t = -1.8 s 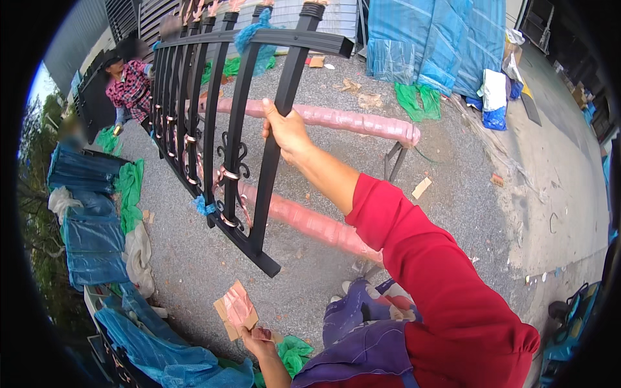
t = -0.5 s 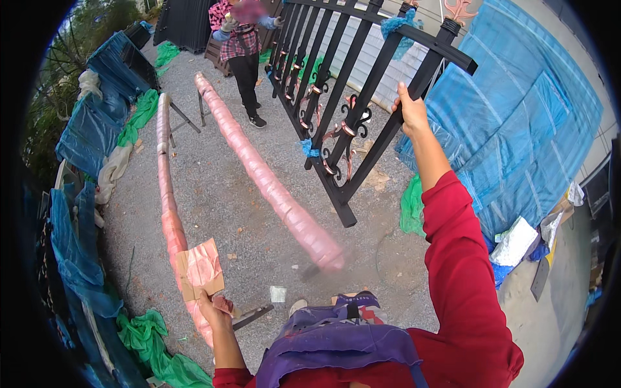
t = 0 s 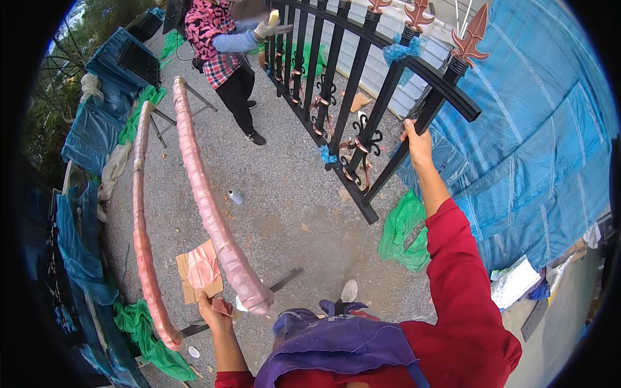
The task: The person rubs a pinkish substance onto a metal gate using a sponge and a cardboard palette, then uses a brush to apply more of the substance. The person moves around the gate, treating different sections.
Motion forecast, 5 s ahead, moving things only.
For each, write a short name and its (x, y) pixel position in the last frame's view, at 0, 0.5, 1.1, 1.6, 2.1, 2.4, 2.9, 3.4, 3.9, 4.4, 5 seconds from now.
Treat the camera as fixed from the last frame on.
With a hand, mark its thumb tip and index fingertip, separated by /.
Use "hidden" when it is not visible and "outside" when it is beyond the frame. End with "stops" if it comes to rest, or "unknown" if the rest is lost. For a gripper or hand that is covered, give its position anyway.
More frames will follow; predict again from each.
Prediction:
black metal gate panel with copper spear tips: (347, 92) (363, 82) (354, 65) (354, 56) (354, 65) (352, 68) (357, 69) (360, 72) (355, 69) stops
cardboard palette with pink paint: (199, 271) (209, 246) (250, 161) (268, 117) (276, 79) (289, 74) (303, 63) (306, 62) (301, 57) (280, 78) (315, 116)
small paint-stained sponge: (222, 307) (233, 271) (271, 185) (287, 134) (293, 93) (308, 85) (319, 70) (321, 67) (317, 64) (298, 88) (332, 115)
left hand: (200, 292)/(210, 294) (211, 263)/(220, 262) (251, 177)/(262, 177) (270, 127)/(278, 127) (278, 85)/(285, 88) (292, 76)/(298, 81) (304, 62)/(309, 67) (308, 60)/(311, 65) (302, 57)/(307, 62) (282, 81)/(288, 85) (314, 116)/(320, 119)
right hand: (407, 120)/(407, 125) (429, 91)/(433, 96) (418, 73)/(421, 76) (413, 68)/(417, 71) (403, 77)/(407, 78) (402, 84)/(404, 85) (407, 87)/(409, 88) (411, 98)/(415, 100) (380, 109)/(380, 111) (382, 101)/(381, 102) (353, 125)/(353, 127)

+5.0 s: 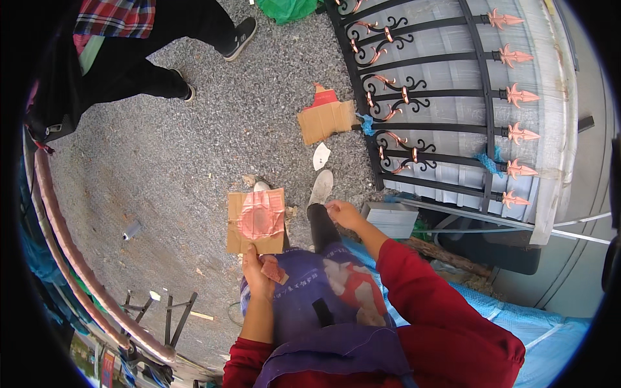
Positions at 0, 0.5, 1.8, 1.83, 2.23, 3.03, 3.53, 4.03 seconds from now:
cardboard palette with pink paint: (256, 221) (271, 217) (279, 199) (279, 199) (266, 192) (377, 179) (432, 258) (421, 298)
small paint-stained sponge: (275, 272) (286, 259) (293, 255) (293, 256) (284, 264) (293, 247) (354, 307) (360, 339)
torn brown cardboard scrap: (326, 118) (321, 117) (363, 114) (363, 117) (390, 168) (377, 303) (345, 325) (344, 316)
left hand: (247, 245)/(257, 244) (265, 236)/(274, 236) (270, 222)/(279, 222) (270, 223)/(278, 223) (256, 229)/(264, 229) (324, 208)/(309, 219) (400, 288)/(382, 284) (387, 330)/(386, 315)
right hand: (328, 211)/(326, 209) (314, 150)/(311, 143) (371, 135)/(372, 134) (371, 141)/(372, 139) (398, 194)/(406, 179) (374, 308)/(387, 303) (342, 323)/(344, 322) (366, 299)/(369, 293)

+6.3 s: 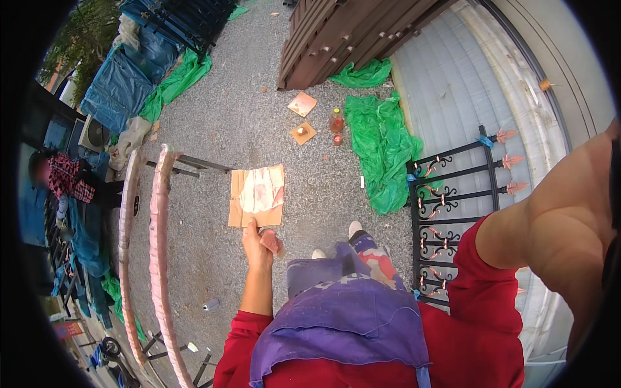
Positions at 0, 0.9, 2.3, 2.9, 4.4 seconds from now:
cardboard palette with pink paint: (256, 196) (302, 145) (300, 152) (312, 144) (316, 143)
small paint-stained sponge: (271, 242) (320, 165) (310, 163) (319, 159) (322, 159)
small cup of copper-pink paint: (338, 140) (338, 140) (332, 139) (325, 139) (326, 136)
thin paint stirring stick: hidden hidden (341, 131) (329, 126) (325, 124)
left hand: (252, 220)/(260, 221) (305, 155)/(308, 157) (300, 158)/(305, 160) (310, 152)/(316, 155) (315, 152)/(320, 155)

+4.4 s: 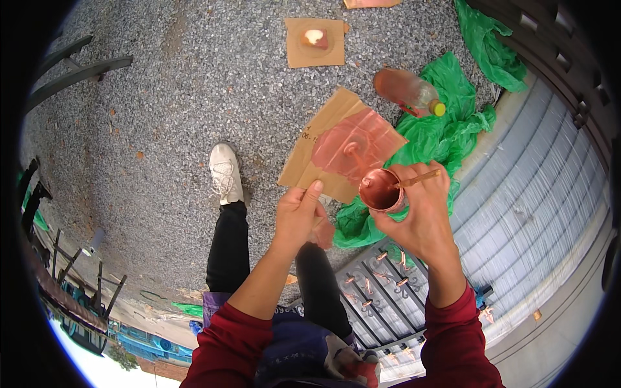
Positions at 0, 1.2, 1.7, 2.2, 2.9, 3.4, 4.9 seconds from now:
cardboard palette with pink paint: (340, 145) (341, 142) (338, 138) (333, 136) (282, 118) (281, 117) (299, 132)
small paint-stained sponge: (322, 233) (321, 231) (320, 229) (317, 226) (291, 211) (291, 210) (305, 223)
small cup of copper-pink paint: (381, 190) (388, 190) (403, 193) (418, 167) (382, 121) (373, 116) (394, 129)
thin paint stirring stick: (415, 179) (429, 201) (456, 239) (459, 214) (401, 145) (389, 139) (391, 142)
left hand: (319, 183)/(323, 192) (319, 180)/(323, 187) (315, 176)/(322, 181) (309, 173)/(317, 178) (272, 158)/(282, 159) (271, 157)/(283, 160) (290, 172)/(297, 174)
right hand: (385, 209)/(393, 171) (388, 212)/(397, 174) (387, 218)/(407, 180) (392, 191)/(424, 162) (368, 122)/(383, 119) (359, 122)/(377, 117) (401, 155)/(402, 152)

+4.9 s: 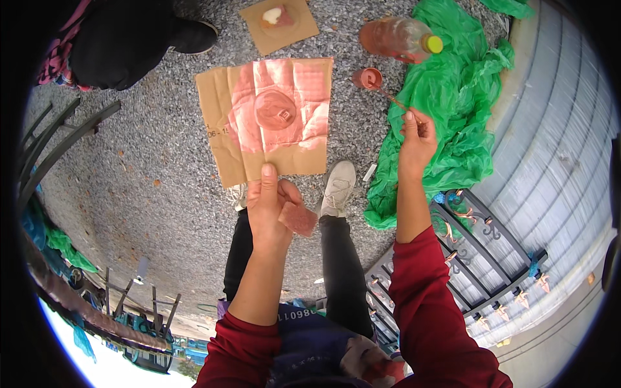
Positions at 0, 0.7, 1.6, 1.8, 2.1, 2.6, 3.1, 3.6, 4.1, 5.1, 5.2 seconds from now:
cardboard palette with pink paint: (267, 119) (276, 120) (287, 117) (298, 115) (299, 114) (298, 114) (297, 114) (295, 115) (292, 116) (280, 116) (279, 117)
small paint-stained sponge: (298, 218) (303, 218) (310, 219) (316, 218) (317, 218) (315, 218) (315, 217) (315, 216) (313, 216) (306, 215) (305, 215)
thin paint stirring stick: (394, 101) (394, 106) (411, 141) (380, 138) (373, 143) (369, 150) (376, 153) (391, 154) (377, 153) (375, 124) (381, 119)
left hand: (266, 166)/(280, 166) (271, 167)/(285, 164) (279, 165)/(292, 168) (287, 166)/(298, 165) (289, 166)/(300, 162) (287, 165)/(300, 163) (287, 165)/(300, 165) (287, 164)/(300, 162) (284, 164)/(296, 157) (276, 163)/(289, 162) (275, 163)/(288, 162)
right hand: (410, 114)/(410, 110) (423, 125)/(421, 126) (464, 169)/(453, 162) (452, 164)/(441, 158) (446, 163)/(436, 158) (445, 161)/(435, 157) (452, 163)/(444, 160) (456, 171)/(448, 168) (446, 168)/(437, 164) (438, 154)/(429, 150) (441, 153)/(432, 149)

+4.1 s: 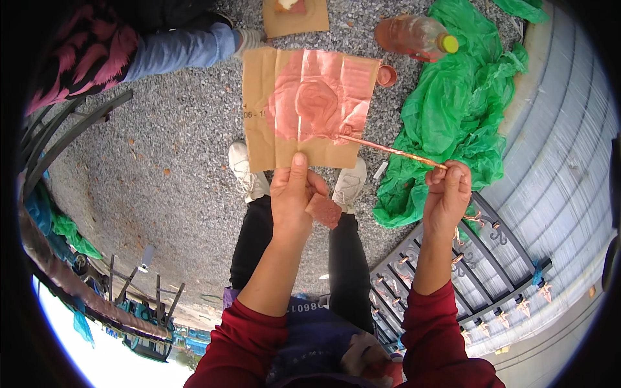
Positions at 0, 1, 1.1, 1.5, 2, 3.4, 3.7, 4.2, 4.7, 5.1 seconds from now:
cardboard palette with pink paint: (308, 110) (296, 109) (295, 110) (269, 111) (264, 113) (287, 121) (307, 185) (326, 322) outside outside
small paint-stained sponge: (324, 210) (317, 208) (316, 208) (299, 208) (295, 212) (308, 222) (313, 277) (331, 377) outside outside
thin paint stirring stick: (391, 150) (390, 122) (396, 116) (416, 124) (418, 97) (400, 95) (400, 95) (400, 95) hidden hidden
left hand: (298, 156)/(309, 151) (289, 155)/(302, 155) (288, 155)/(301, 155) (269, 158)/(281, 153) (264, 163)/(278, 161) (283, 170)/(297, 173) (295, 230)/(307, 231) (313, 359)/(323, 344) outside outside
right hand: (458, 169)/(449, 165) (451, 154)/(443, 150) (454, 154)/(446, 149) (466, 164)/(457, 159) (448, 116)/(444, 116) (394, 121)/(418, 112) (391, 202)/(407, 188) (398, 272)/(402, 258) outside outside

